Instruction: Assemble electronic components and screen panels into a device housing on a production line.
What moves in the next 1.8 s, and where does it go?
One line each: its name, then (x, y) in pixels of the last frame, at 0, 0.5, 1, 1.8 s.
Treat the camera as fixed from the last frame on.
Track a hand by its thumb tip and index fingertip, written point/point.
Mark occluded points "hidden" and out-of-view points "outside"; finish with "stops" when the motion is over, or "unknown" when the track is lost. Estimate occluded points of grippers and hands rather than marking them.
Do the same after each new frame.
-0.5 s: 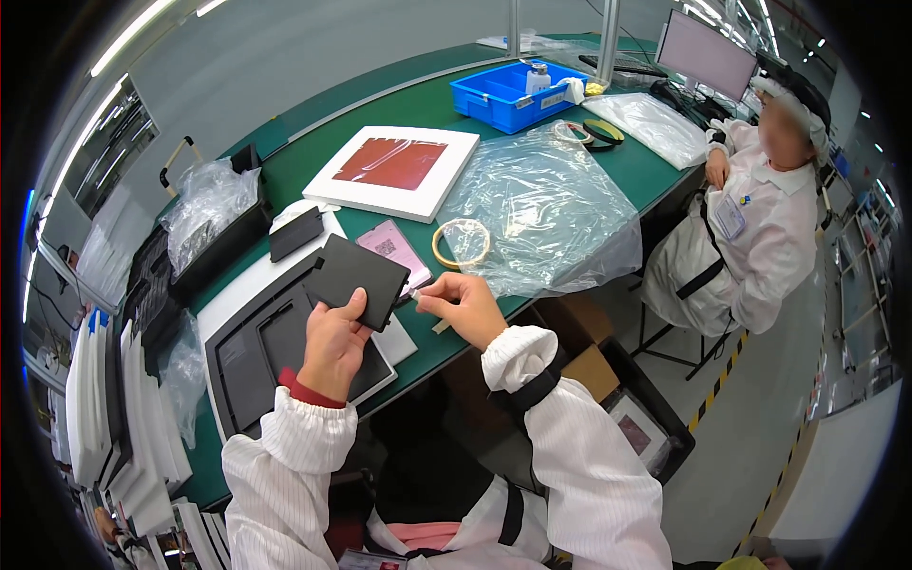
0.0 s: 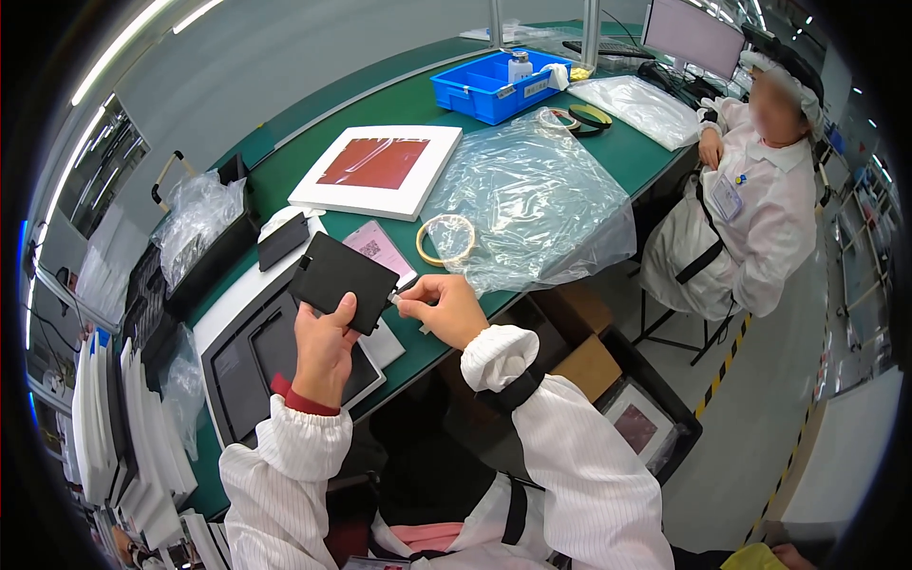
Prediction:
black rectangular power bank: (343, 282) (348, 284) (415, 227) (454, 234)
short white cable: (395, 298) (397, 301) (428, 304) (447, 311)
left hand: (351, 293)/(334, 278) (358, 298)/(339, 277) (402, 287)/(396, 255) (385, 465)/(386, 452)
right hand: (402, 305)/(405, 303) (401, 305)/(406, 304) (427, 267)/(438, 237) (542, 473)/(546, 466)

